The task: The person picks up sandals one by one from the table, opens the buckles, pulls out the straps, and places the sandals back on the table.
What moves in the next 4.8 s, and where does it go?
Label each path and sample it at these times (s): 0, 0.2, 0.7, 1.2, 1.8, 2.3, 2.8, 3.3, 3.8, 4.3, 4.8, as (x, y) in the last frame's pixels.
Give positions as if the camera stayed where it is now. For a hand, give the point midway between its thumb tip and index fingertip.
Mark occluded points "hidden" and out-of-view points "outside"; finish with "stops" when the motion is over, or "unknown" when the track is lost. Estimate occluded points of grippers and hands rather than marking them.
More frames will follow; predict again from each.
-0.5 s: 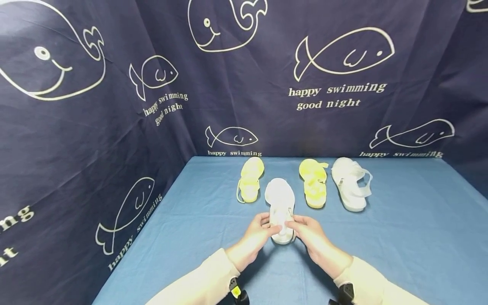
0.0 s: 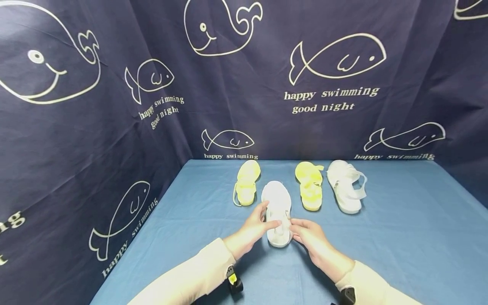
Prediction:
left hand: (279, 213) (282, 208) (291, 208) (290, 213) (294, 213) (290, 216) (292, 216) stops

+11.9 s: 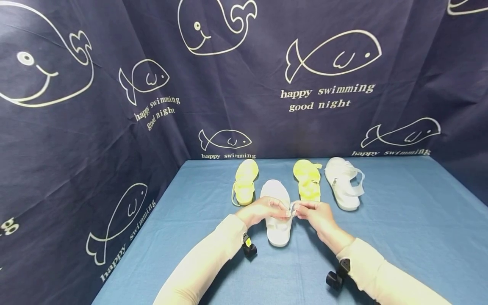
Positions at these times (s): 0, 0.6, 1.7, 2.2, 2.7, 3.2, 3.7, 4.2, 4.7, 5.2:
left hand: (294, 216) (293, 215) (294, 216) (293, 214) (291, 210) (289, 208) (288, 209) (290, 209) (288, 206) (282, 203)
right hand: (300, 206) (301, 204) (306, 200) (293, 208) (292, 212) stops

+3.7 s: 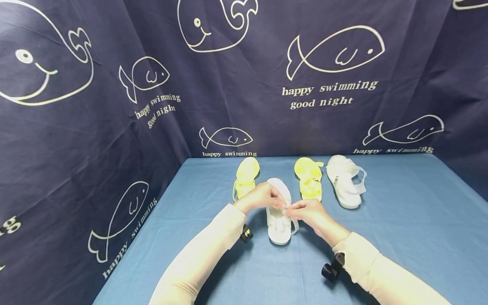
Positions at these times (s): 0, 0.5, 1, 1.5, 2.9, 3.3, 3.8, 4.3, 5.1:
left hand: (289, 207) (291, 208) (289, 205) (283, 201) (275, 202) (273, 200) (278, 198) (288, 199) (290, 206)

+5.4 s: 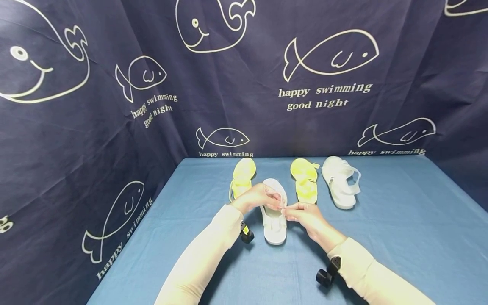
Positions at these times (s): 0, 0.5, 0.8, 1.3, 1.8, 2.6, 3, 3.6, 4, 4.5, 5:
left hand: (287, 205) (288, 205) (287, 205) (289, 205) (291, 205) (287, 202) (285, 201) (275, 195) (272, 188) (269, 189) (267, 195)

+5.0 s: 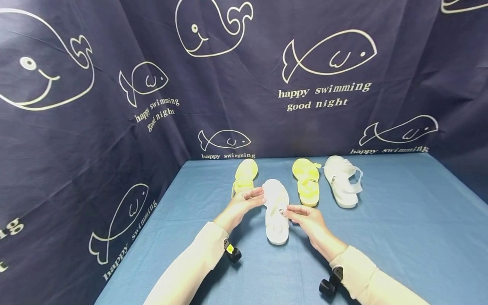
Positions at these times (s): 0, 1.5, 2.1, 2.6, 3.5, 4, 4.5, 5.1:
white sandal with buckle strap: (276, 212) (276, 209) (276, 196) (276, 189) (275, 183) stops
left hand: (268, 195) (275, 223) (277, 207) (278, 199) (275, 192) (270, 182) (254, 178) (235, 181)
right hand: (290, 210) (289, 225) (288, 208) (288, 200) (288, 192) (287, 180) (269, 179) (258, 185)

